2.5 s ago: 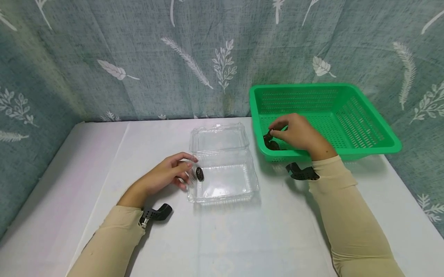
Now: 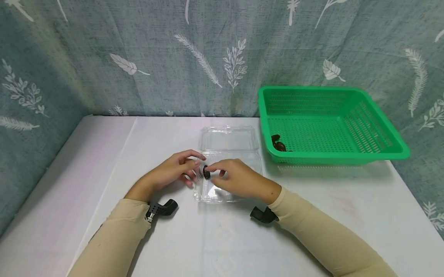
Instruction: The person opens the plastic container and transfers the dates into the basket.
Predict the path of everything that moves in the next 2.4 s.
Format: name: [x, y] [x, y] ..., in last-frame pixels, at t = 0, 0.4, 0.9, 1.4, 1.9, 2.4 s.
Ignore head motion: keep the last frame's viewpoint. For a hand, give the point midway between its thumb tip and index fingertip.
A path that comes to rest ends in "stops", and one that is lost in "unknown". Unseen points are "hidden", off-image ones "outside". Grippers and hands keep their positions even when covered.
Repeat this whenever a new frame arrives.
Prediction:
dark brown date: [207, 172] [207, 174] [207, 182] [208, 180] [212, 176] [241, 140]
right hand: [204, 175] [202, 176] [203, 184] [205, 181] [210, 174] [241, 139]

